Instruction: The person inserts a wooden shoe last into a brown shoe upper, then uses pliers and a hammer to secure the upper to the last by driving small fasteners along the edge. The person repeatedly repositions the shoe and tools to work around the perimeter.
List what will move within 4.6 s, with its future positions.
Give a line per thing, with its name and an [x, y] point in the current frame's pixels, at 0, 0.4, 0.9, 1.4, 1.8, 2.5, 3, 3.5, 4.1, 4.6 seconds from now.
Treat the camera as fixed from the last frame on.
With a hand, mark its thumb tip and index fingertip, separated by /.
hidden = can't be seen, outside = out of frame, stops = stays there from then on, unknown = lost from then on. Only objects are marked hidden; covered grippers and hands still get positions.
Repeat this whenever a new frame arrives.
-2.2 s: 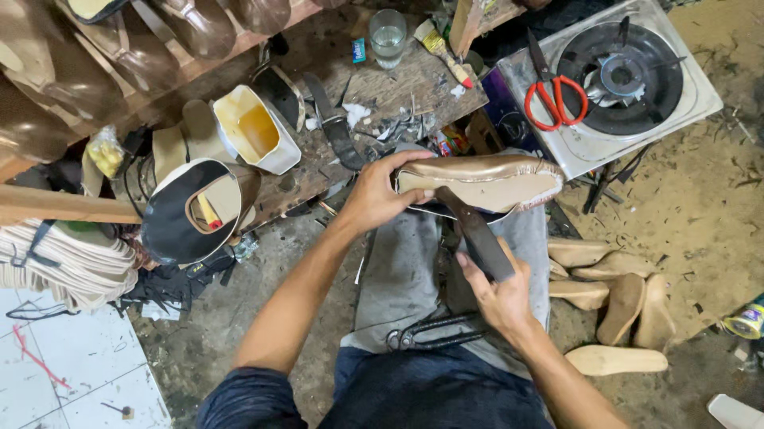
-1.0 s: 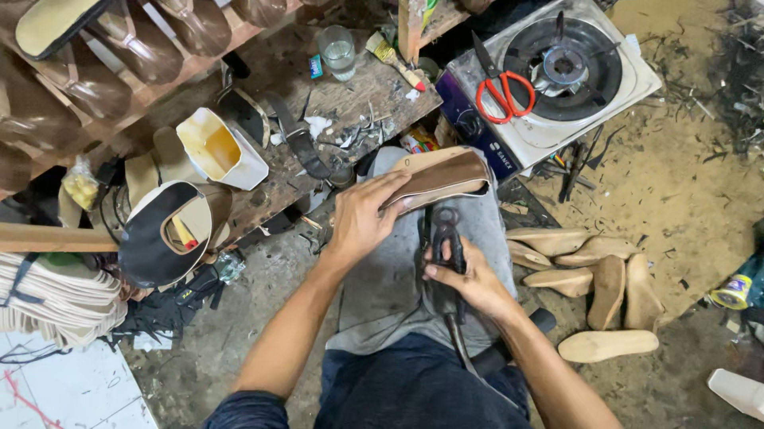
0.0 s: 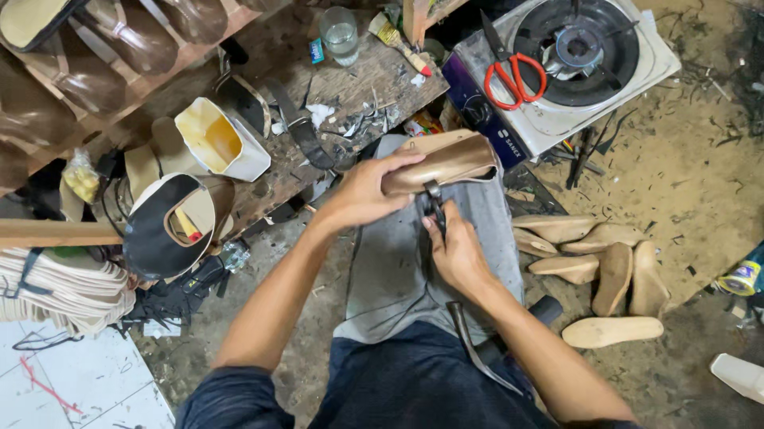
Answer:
brown shoe upper on wooden last: [436, 164] [433, 163] [451, 149] [453, 151] [458, 147] [446, 172] [441, 173] [440, 172] stops
black metal pincer pliers: [436, 219] [472, 216] [488, 191] [495, 189] [476, 229] [438, 234] [429, 241] [424, 236] [436, 233] [432, 227]
left hand: [411, 196]/[422, 157] [432, 178]/[431, 145] [450, 168]/[457, 129] [473, 151]/[479, 121] [473, 154]/[473, 119] [397, 226]/[410, 180] [396, 226]/[411, 177] [393, 226]/[410, 179] [398, 208]/[404, 173] [398, 203]/[407, 166]
right hand: [429, 223]/[440, 218] [465, 225]/[474, 215] [495, 203]/[492, 187] [501, 207]/[498, 189] [467, 242]/[472, 236] [421, 243]/[432, 243] [425, 247]/[434, 236] [436, 252]/[436, 243] [436, 248]/[437, 241] [440, 242]/[439, 235]

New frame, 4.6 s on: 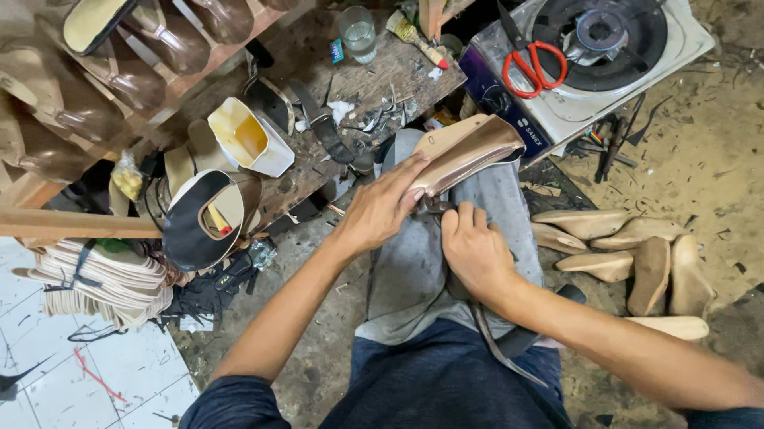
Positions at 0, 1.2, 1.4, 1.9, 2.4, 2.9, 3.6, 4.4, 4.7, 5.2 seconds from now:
brown shoe upper on wooden last: [454, 158] [450, 156] [451, 154] [452, 156] [480, 175] [483, 173] [479, 175] [474, 179] [471, 180] [476, 174]
cobbler's hammer with black handle: [518, 340] [518, 340] [518, 340] [521, 339] [681, 268] [492, 245] [500, 222] [541, 194] [549, 180] [452, 232]
black metal pincer pliers: [451, 217] [445, 216] [434, 310] [410, 314] stops
left hand: [416, 193]/[424, 156] [419, 184]/[428, 145] [419, 182]/[427, 146] [431, 186]/[431, 144] [445, 206]/[449, 167] [445, 212]/[445, 173] [442, 212]/[441, 175] [440, 214]/[439, 176] [438, 213]/[437, 176] [432, 214]/[438, 173]
right hand: [459, 233]/[459, 226] [441, 225]/[450, 219] [432, 314]/[426, 286] [531, 347]/[513, 305] [600, 273]/[614, 250] [483, 254]/[497, 232] [488, 239]/[499, 236] [525, 218]/[535, 206] [528, 207]/[535, 202] [465, 248]/[477, 229]

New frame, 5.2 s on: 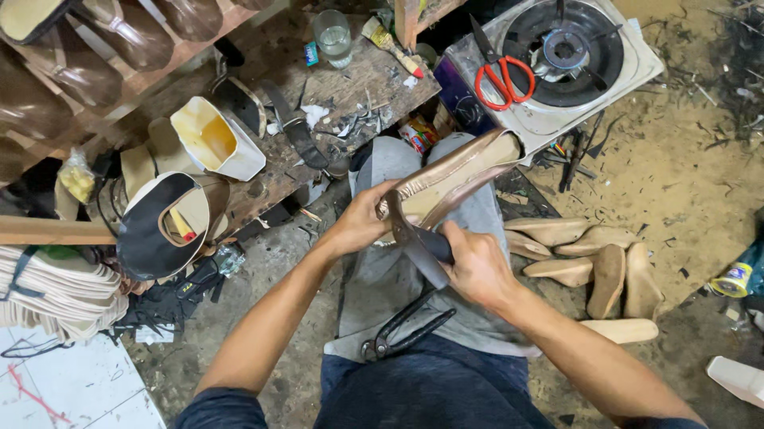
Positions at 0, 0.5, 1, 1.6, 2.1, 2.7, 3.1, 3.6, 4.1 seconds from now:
brown shoe upper on wooden last: [449, 182] [452, 198] [458, 207] [438, 279] [428, 266] [432, 262] stops
cobbler's hammer with black handle: [427, 244] [477, 314] [493, 325] stops
left hand: [405, 221]/[412, 181] [407, 240]/[410, 186] [414, 207]/[384, 158] [413, 225]/[470, 267] [441, 237]/[411, 146] [444, 269]/[434, 193] [446, 271]/[434, 194] [446, 274]/[436, 198] [449, 275]/[436, 201]
right hand: [437, 255]/[449, 237] [485, 326]/[488, 300] [507, 235]/[523, 214] [456, 270]/[502, 240] [438, 296]/[436, 242] [438, 246]/[431, 196] [434, 252]/[433, 197] [433, 250]/[431, 203] [435, 252]/[436, 204]

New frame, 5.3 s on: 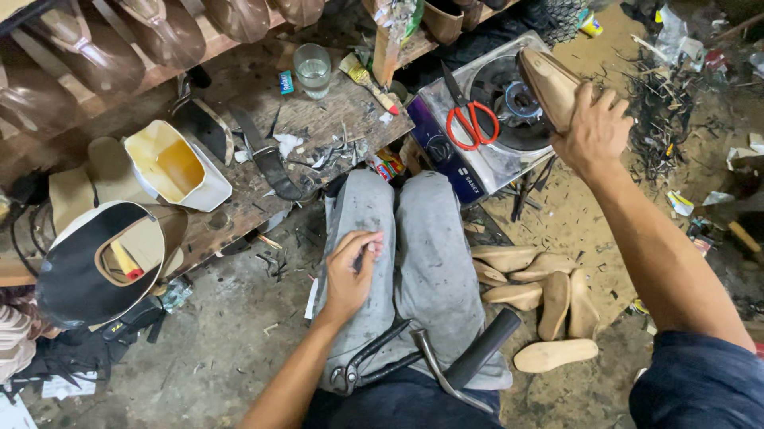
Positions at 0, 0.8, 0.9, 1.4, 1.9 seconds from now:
brown shoe upper on wooden last: [556, 93] [566, 93] [561, 83] [470, 191] [404, 225]
left hand: [371, 244]/[381, 233] [370, 245]/[380, 234] [370, 245]/[380, 235] [419, 207]/[403, 177] [433, 250]/[433, 183]
right hand: [544, 134]/[594, 92] [540, 108]/[567, 97] [535, 116]/[587, 82] [475, 236]/[457, 211] [491, 223]/[484, 209]

